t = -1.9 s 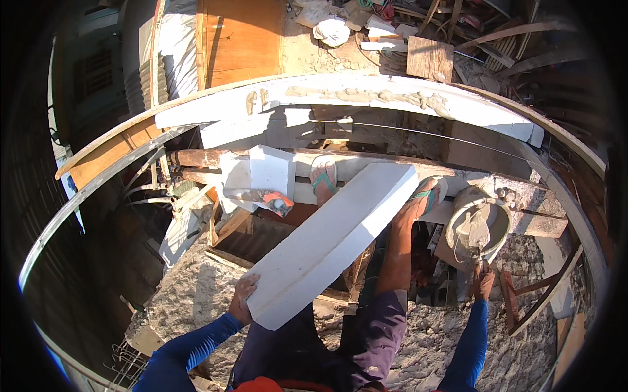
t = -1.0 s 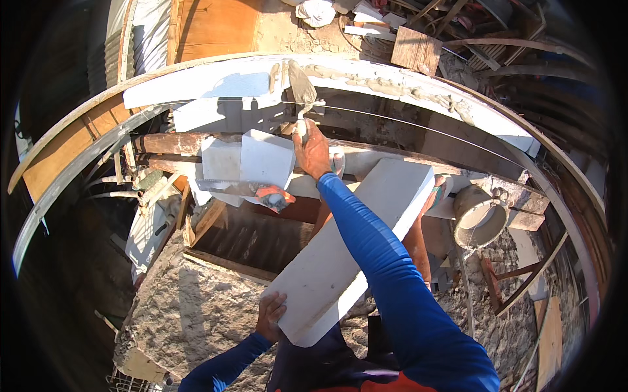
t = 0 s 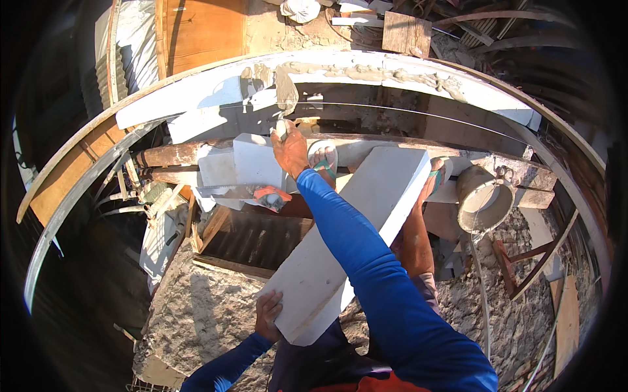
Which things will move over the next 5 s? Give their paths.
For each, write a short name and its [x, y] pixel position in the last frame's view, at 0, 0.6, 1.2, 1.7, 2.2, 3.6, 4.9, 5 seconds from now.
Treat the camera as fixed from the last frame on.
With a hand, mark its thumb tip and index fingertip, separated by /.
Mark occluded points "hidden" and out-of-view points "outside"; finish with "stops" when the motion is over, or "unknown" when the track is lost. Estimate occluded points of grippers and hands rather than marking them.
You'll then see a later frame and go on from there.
large white concrete block: [345, 243] [355, 242] [354, 237] [354, 236] [361, 241] [303, 317] [354, 75] [350, 75]
wooden-handled trowel: [286, 101] [488, 237] [479, 224] [483, 116] [496, 146] hidden hidden hidden
left hand: [293, 316]/[280, 306] [299, 320]/[287, 311] [299, 324]/[285, 313] [302, 328]/[286, 313] [312, 332]/[297, 316] [208, 336]/[166, 311] [258, 91]/[258, 52] [257, 90]/[257, 52]
right hand: [272, 135]/[284, 124] [476, 260]/[484, 254] [486, 249]/[484, 246] [491, 150]/[496, 140] [496, 183]/[502, 176] [448, 313]/[446, 273] [469, 112]/[465, 66] [466, 109]/[462, 67]

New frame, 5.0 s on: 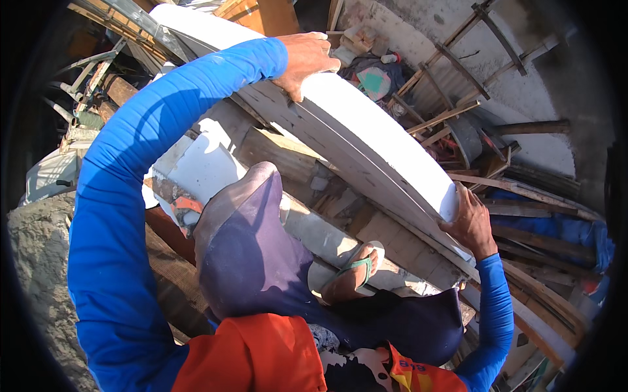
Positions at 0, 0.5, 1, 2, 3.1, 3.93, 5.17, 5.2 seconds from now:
large white concrete block: [379, 142] [374, 139] [373, 139] [373, 140] [389, 158] [417, 178] [422, 183] [422, 183]
wooden-handled hammer: hidden hidden hidden hidden hidden [449, 315] [446, 265] [447, 266]
left hand: [294, 95]/[328, 68] [291, 95]/[325, 68] [287, 92]/[322, 66] [271, 90]/[313, 50] [306, 84]/[324, 58] [349, 143]/[402, 129] [357, 144]/[405, 132] [357, 144]/[405, 133]
right hand: [445, 220]/[459, 183] [438, 219]/[455, 180] [436, 216]/[453, 176] [433, 208]/[451, 171] [422, 324]/[420, 322] [450, 321]/[454, 315] [459, 249]/[450, 247] [458, 249]/[449, 248]

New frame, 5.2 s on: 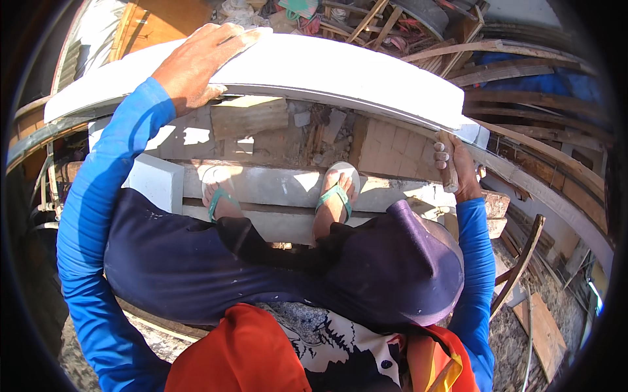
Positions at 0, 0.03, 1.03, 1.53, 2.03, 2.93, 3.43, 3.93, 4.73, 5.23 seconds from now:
large white concrete block: [329, 73] [329, 73] [277, 65] [275, 67] [271, 74] [290, 106] [291, 108] [306, 100] [301, 73] [288, 72]
wooden-handled hammer: [446, 157] [447, 158] [278, 129] [381, 153] [442, 167] [449, 201] [440, 204] [440, 183] [380, 64] [312, 56]
left hand: [217, 84]/[253, 33] [217, 84]/[253, 34] [136, 102]/[152, 45] [137, 99]/[143, 47] [131, 103]/[141, 51] [117, 120]/[131, 68] [105, 122]/[128, 71] [113, 112]/[127, 63] [214, 53]/[209, 36] [216, 58]/[213, 42]
right hand: [450, 133]/[437, 134] [450, 133]/[437, 135] [309, 142]/[295, 117] [389, 181]/[393, 164] [455, 162]/[440, 154] [456, 176]/[446, 180] [454, 177]/[440, 176] [450, 153]/[440, 158] [380, 132]/[400, 71] [333, 108]/[340, 57]

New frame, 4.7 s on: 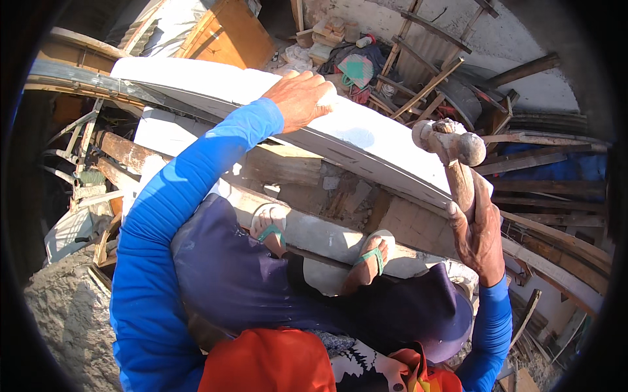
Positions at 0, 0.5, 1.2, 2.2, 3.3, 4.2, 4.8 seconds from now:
large white concrete block: [373, 147] [362, 142] [398, 153] [387, 158] [382, 152] [369, 143] [369, 143]
wooden-handled hammer: [455, 165] [411, 145] [419, 155] [473, 245] [460, 260] hidden hidden
left hand: [327, 108]/[323, 91] [329, 114]/[326, 97] [309, 101]/[303, 87] [276, 89]/[268, 81] [229, 102]/[232, 78] [215, 120]/[217, 106] [183, 153]/[179, 141]
right hand: [446, 210]/[465, 171] [417, 187]/[429, 152] [424, 201]/[438, 172] [477, 243]/[466, 240] [465, 255]/[452, 257] [440, 272]/[435, 267] [438, 277]/[434, 269]

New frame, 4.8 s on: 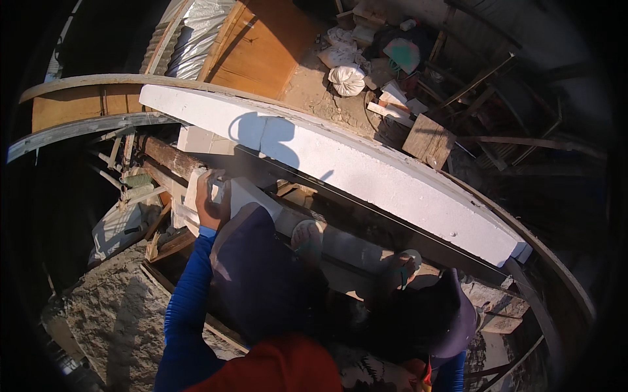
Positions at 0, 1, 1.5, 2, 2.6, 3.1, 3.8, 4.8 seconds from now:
wooden-handled hammer: hidden outside outside outside [346, 371] [393, 298] [408, 289] [404, 291]
left hand: [223, 187]/[218, 177] [156, 325]/[161, 318] [161, 327]/[166, 315] [150, 295]/[159, 284] [195, 289]/[197, 267] [224, 347]/[226, 327] [237, 352]/[238, 336] [245, 350]/[246, 333]
right hand: [453, 306]/[452, 295] outside outside outside [333, 388]/[326, 382] [381, 317]/[401, 315] [402, 307]/[412, 302] [561, 351]/[561, 348]

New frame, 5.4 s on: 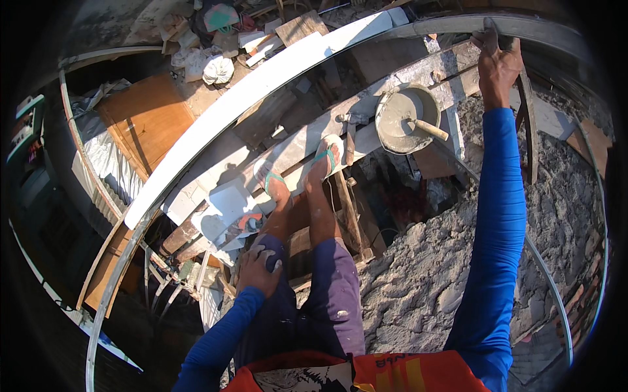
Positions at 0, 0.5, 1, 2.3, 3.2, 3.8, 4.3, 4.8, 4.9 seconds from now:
small cigarette pack: hidden hidden hidden hidden [506, 356] [492, 332] [260, 341] [245, 291] [252, 272]
left hand: [278, 264]/[269, 254] [278, 264]/[269, 253] [271, 261]/[264, 252] [259, 245]/[262, 244] [197, 218]/[197, 204] [346, 359]/[373, 344] [276, 353]/[263, 316] [273, 312]/[229, 240] [284, 292]/[244, 215]
right hand: [489, 27]/[492, 25] [488, 29]/[496, 26] [439, 131]/[447, 120] [331, 210]/[337, 216] [496, 348]/[504, 353] [479, 346]/[490, 335] [288, 354]/[303, 326] [262, 281]/[264, 259] [268, 258]/[265, 229]

